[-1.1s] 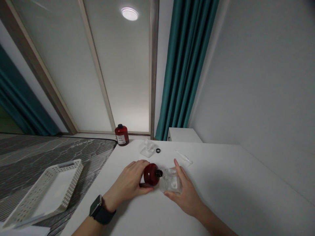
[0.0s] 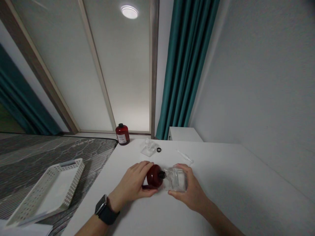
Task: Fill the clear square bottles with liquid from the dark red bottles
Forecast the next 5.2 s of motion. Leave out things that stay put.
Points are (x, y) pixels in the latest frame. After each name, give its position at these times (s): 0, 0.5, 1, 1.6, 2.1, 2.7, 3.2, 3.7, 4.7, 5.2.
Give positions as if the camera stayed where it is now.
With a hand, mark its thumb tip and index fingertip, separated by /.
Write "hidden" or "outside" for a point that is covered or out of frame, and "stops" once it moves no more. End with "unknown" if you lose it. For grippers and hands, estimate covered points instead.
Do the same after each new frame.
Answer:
clear square glass bottle: (176, 179) (176, 178) (177, 173) (174, 168) stops
left hand: (155, 188)/(156, 165) (155, 187)/(155, 165) (155, 185)/(153, 163) (155, 181)/(151, 161) (155, 181)/(150, 161) (156, 181)/(150, 161) stops
right hand: (171, 191)/(175, 166) (171, 190)/(173, 163) (170, 185)/(176, 164) (169, 180)/(172, 159) (169, 180)/(169, 156) (169, 179)/(168, 156) (169, 179)/(168, 156) (169, 179)/(167, 156) (169, 179)/(166, 157) (171, 180)/(167, 158)

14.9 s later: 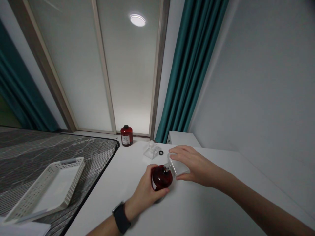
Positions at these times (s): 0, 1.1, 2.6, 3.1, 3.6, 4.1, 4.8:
right hand: (177, 180)/(168, 161) (177, 178)/(167, 161) (179, 179)/(168, 161) (178, 176)/(167, 163) (176, 172)/(166, 164) (178, 174)/(166, 163) (178, 176)/(166, 163)

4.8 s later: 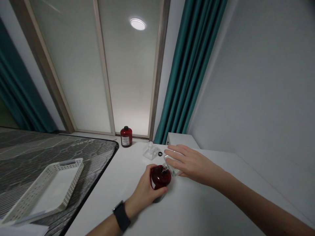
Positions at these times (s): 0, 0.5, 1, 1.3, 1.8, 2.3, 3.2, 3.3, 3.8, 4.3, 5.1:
dark red bottle without a cap: (160, 178) (160, 178) (159, 179) (160, 179) (160, 177) (161, 178) (163, 183) (163, 183) (164, 186) stops
clear square glass bottle: (174, 163) (176, 165) (177, 168) (179, 170) (179, 168) (181, 164) (176, 166) (176, 166) (179, 167) (178, 166) (176, 159)
left hand: (164, 188)/(159, 168) (164, 188)/(159, 168) (164, 187)/(159, 165) (164, 188)/(160, 164) (163, 188)/(159, 171) (167, 188)/(162, 166) (164, 194)/(167, 171) (162, 198)/(168, 173) (171, 202)/(170, 177) (170, 199)/(168, 177) (171, 195)/(168, 174)
right hand: (177, 176)/(165, 163) (176, 177)/(166, 160) (175, 180)/(170, 158) (174, 181)/(175, 155) (175, 176)/(180, 151) (177, 172)/(181, 153) (178, 171)/(176, 156) (178, 172)/(176, 157) (181, 173)/(178, 161) (182, 171)/(176, 162) (183, 168)/(173, 161)

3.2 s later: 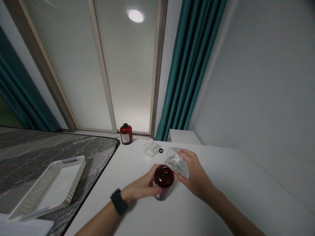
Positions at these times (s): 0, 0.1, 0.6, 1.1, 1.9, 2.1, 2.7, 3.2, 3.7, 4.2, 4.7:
clear square glass bottle: (177, 163) (177, 163) (179, 165) (179, 163) (177, 157) (177, 155) (177, 152) (177, 152) (176, 149) (175, 148) (174, 149)
left hand: (164, 193)/(168, 168) (162, 197)/(168, 171) (171, 200)/(170, 174) (171, 197)/(169, 175) (171, 193)/(168, 171) (172, 193)/(168, 171) (171, 191)/(169, 170) (171, 191)/(168, 169) (170, 189)/(168, 166) stops
right hand: (179, 169)/(176, 153) (179, 170)/(176, 155) (182, 170)/(178, 159) (183, 169)/(176, 160) (184, 166)/(173, 159) (182, 164)/(172, 159) (181, 161)/(172, 159) (181, 158)/(172, 160) (181, 156)/(171, 160) (181, 155)/(169, 160) (179, 153)/(168, 161)

